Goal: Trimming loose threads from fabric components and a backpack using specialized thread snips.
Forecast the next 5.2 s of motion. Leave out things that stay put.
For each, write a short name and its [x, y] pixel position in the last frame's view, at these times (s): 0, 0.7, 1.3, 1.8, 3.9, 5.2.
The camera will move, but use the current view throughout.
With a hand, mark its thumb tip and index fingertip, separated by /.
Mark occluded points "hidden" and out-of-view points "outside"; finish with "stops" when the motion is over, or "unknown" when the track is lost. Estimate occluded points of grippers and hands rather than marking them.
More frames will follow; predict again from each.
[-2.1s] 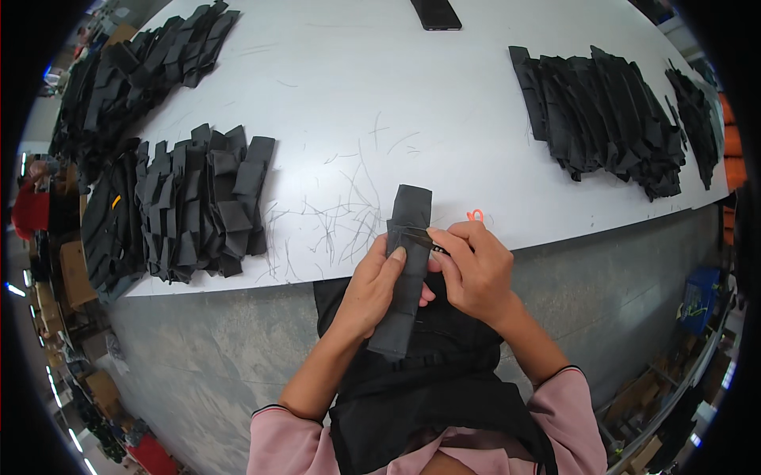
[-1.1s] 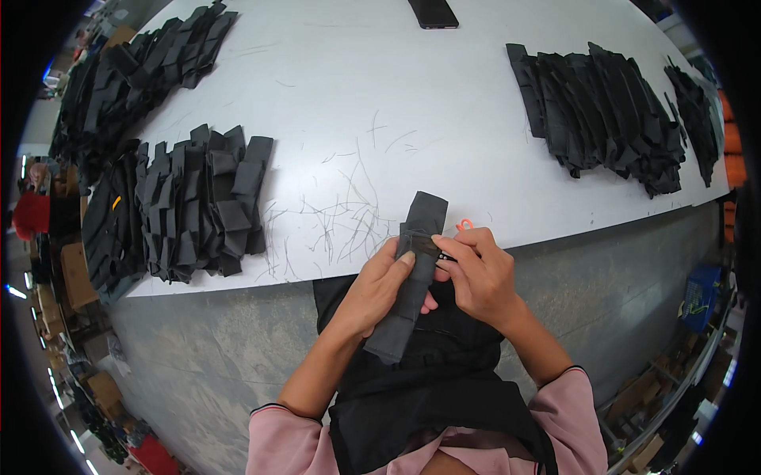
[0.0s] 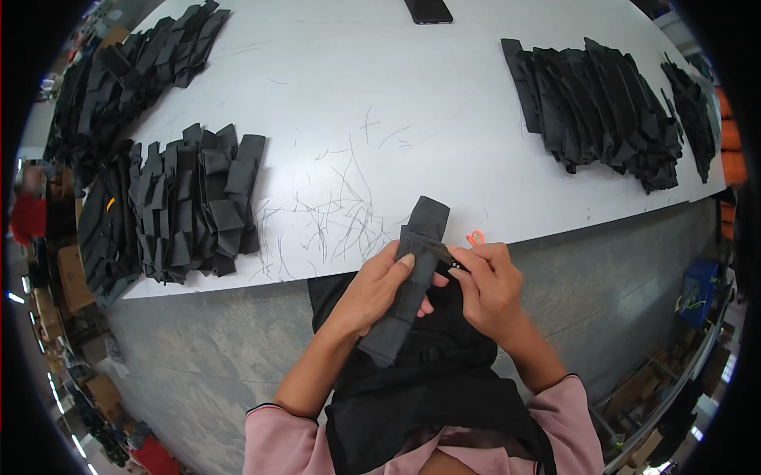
black thread snips with orange cord: [453, 260] [453, 252] [428, 259] [436, 265] [453, 247] [435, 245]
dark gray fabric strap with loop: [410, 278] [412, 262] [398, 247] [387, 237] [391, 252] [411, 258]
left hand: [410, 255]/[426, 251] [408, 244]/[420, 241] [400, 242]/[393, 229] [391, 248]/[386, 214] [396, 266]/[395, 232] [414, 274]/[404, 233]
right hand: [453, 269]/[453, 245] [440, 253]/[449, 234] [410, 258]/[413, 251] [429, 273]/[436, 249] [452, 255]/[455, 237] [439, 247]/[430, 225]

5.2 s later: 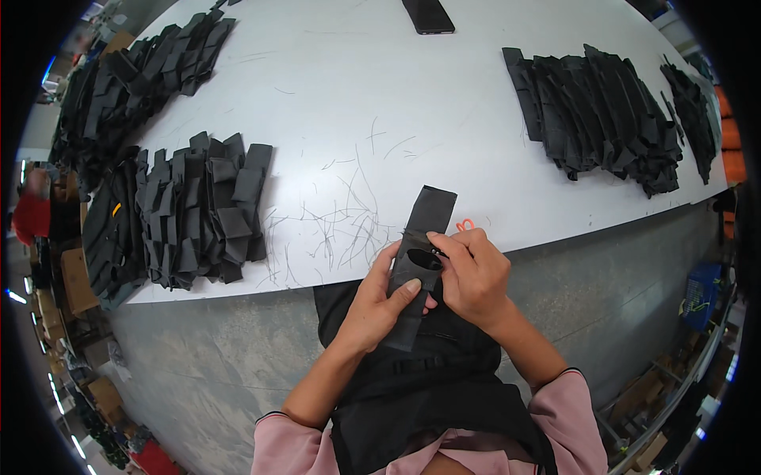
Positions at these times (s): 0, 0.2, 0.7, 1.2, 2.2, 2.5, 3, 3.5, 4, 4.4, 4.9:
black thread snips with orange cord: [441, 254] [439, 255] [449, 240] [430, 286] [422, 288] [394, 289] [395, 298] [404, 295] [408, 347] [420, 270] [435, 268]
dark gray fabric strap with loop: [417, 266] [417, 267] [414, 262] [352, 211] [364, 207] [369, 205] [385, 219] [385, 215] [361, 218] [361, 198] [359, 215]
left hand: [421, 281]/[411, 242] [420, 283]/[412, 243] [415, 275]/[407, 240] [346, 208]/[355, 198] [357, 202]/[368, 195] [364, 205]/[374, 200] [379, 217]/[390, 208] [379, 210]/[390, 203] [353, 194]/[362, 190] [362, 200]/[364, 187] [351, 202]/[362, 200]
right hand: [445, 256]/[437, 235] [445, 256]/[436, 237] [444, 242]/[442, 230] [428, 293]/[429, 276] [418, 296]/[416, 279] [401, 296]/[396, 279] [403, 304]/[403, 291] [415, 304]/[406, 290] [414, 322]/[405, 323] [423, 280]/[407, 260] [425, 278]/[429, 251]

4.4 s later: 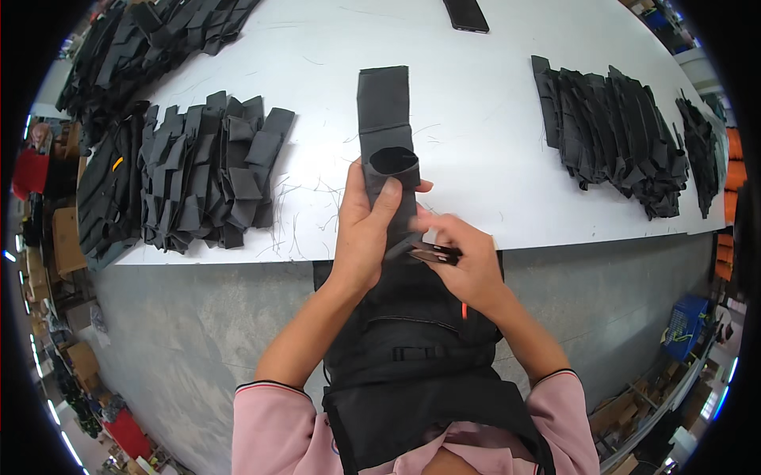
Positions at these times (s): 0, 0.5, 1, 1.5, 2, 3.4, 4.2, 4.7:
black thread snips with orange cord: [438, 254] [454, 253] [446, 264] [439, 264] [416, 265] [451, 160] [461, 193] [472, 217]
dark gray fabric strap with loop: [391, 172] [384, 190] [384, 194] [389, 199] [393, 201] [441, 224] [414, 219] [412, 217]
left hand: [394, 173]/[395, 162] [378, 176]/[388, 176] [379, 181]/[390, 180] [388, 190]/[396, 185] [388, 191]/[400, 188] [450, 235]/[435, 214] [423, 201]/[424, 184] [421, 219]/[419, 196]
right hand: [438, 265]/[427, 241] [442, 262]/[452, 235] [437, 272]/[439, 249] [441, 273]/[443, 254] [420, 275]/[428, 264] [435, 172]/[423, 175] [446, 198]/[451, 186] [463, 226]/[468, 203]

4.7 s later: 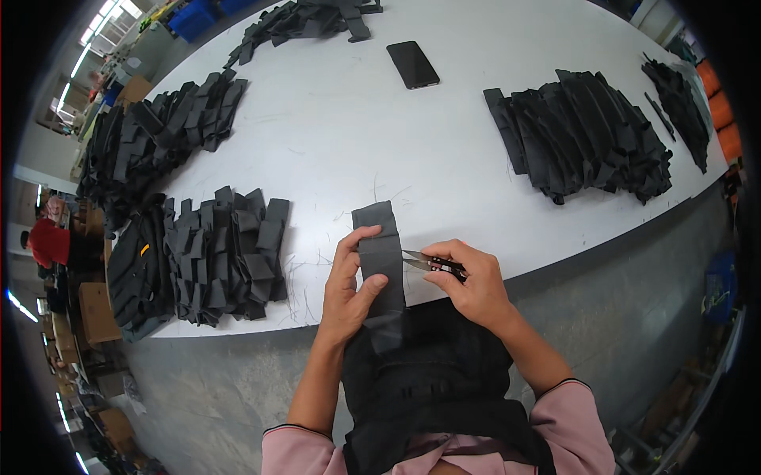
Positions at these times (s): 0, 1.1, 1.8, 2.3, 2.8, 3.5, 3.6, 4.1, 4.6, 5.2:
black thread snips with orange cord: [436, 264] [438, 270] [423, 259] [432, 289] [439, 266] [447, 276] [437, 278] [421, 275] [434, 305] [452, 266]
dark gray fabric strap with loop: [383, 275] [385, 278] [383, 283] [390, 264] [410, 266] [402, 271] [402, 272] [390, 256] [411, 275] [404, 286]
left hand: [389, 276]/[387, 256] [391, 286]/[389, 264] [387, 261]/[387, 262] [365, 240]/[371, 232] [403, 281]/[403, 282] [399, 280]/[391, 282] [401, 282]/[391, 284] [402, 281]/[391, 285] [395, 273]/[396, 284] [397, 269]/[392, 291]
right hand: [431, 273]/[430, 253] [434, 279]/[434, 262] [419, 272]/[420, 260] [413, 290]/[419, 288] [423, 275]/[428, 271] [444, 280]/[451, 266] [435, 282]/[438, 267] [419, 282]/[424, 265] [426, 305]/[422, 276] [433, 271]/[443, 259]

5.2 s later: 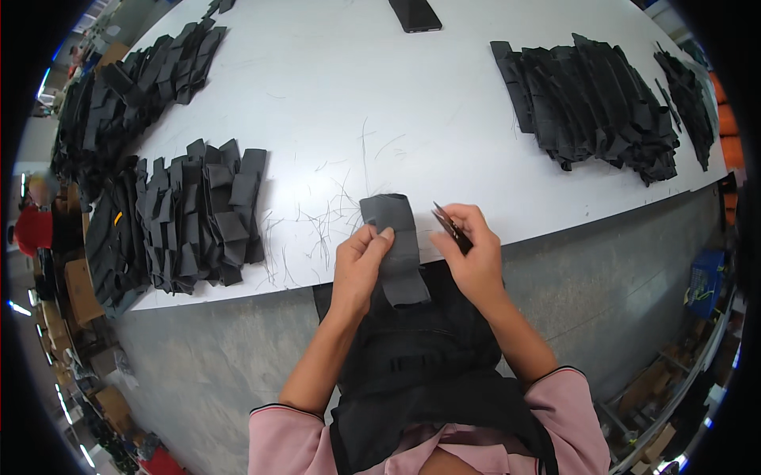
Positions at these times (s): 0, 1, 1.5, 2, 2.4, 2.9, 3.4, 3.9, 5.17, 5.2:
black thread snips with orange cord: [453, 228] [434, 264] [425, 265] [438, 276] [432, 287] [524, 154] [566, 107] [502, 128] [436, 228] [435, 229]
dark gray fabric strap with loop: [397, 247] [399, 248] [397, 250] [401, 256] [372, 244] [174, 250] [150, 225] hidden hidden hidden
dark gray fabric strap with black panel: hidden hidden hidden hidden hidden hidden [552, 102] [481, 108] [401, 245] [400, 245]
left hand: [389, 228]/[383, 253] [386, 225]/[379, 252] [386, 229]/[377, 256] [389, 233]/[378, 261] [338, 230]/[351, 251] [148, 248]/[171, 256] [127, 252]/[119, 244] [440, 183]/[426, 129] [371, 194]/[395, 223] [371, 193]/[396, 224]
right hand: [431, 232]/[443, 218] [432, 269]/[436, 253] [425, 276]/[432, 258] [423, 283]/[436, 267] [416, 303]/[420, 279] [517, 150]/[519, 149] [556, 119]/[573, 106] [475, 139]/[502, 116] [431, 239]/[437, 205] [431, 241]/[435, 207]

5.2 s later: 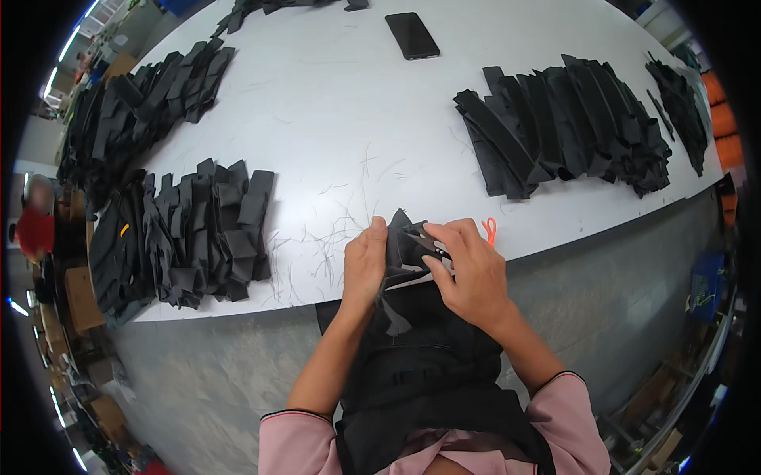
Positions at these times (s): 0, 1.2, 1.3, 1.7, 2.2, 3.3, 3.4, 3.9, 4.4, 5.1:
black thread snips with orange cord: [434, 248] [422, 273] [421, 274] [425, 276] [422, 280] [431, 271] [431, 271] [437, 271] [431, 269] [418, 281]
dark gray fabric strap with black panel: [402, 264] [394, 291] [394, 292] [395, 295] [391, 297] [391, 237] [390, 237] [382, 240] [384, 236] [371, 232]
left hand: [375, 215]/[398, 244] [389, 226]/[399, 259] [388, 226]/[399, 260] [392, 229]/[400, 267] [393, 233]/[397, 270] [406, 269]/[387, 240] [407, 268]/[388, 240] [399, 267]/[380, 243] [399, 268]/[381, 241] [357, 231]/[388, 217]
right hand: [431, 259]/[434, 227] [431, 278]/[427, 265] [432, 281]/[428, 269] [435, 280]/[425, 269] [431, 283]/[421, 272] [440, 283]/[435, 259] [439, 282]/[433, 259] [440, 282]/[435, 261] [433, 282]/[433, 264] [408, 288]/[412, 270]

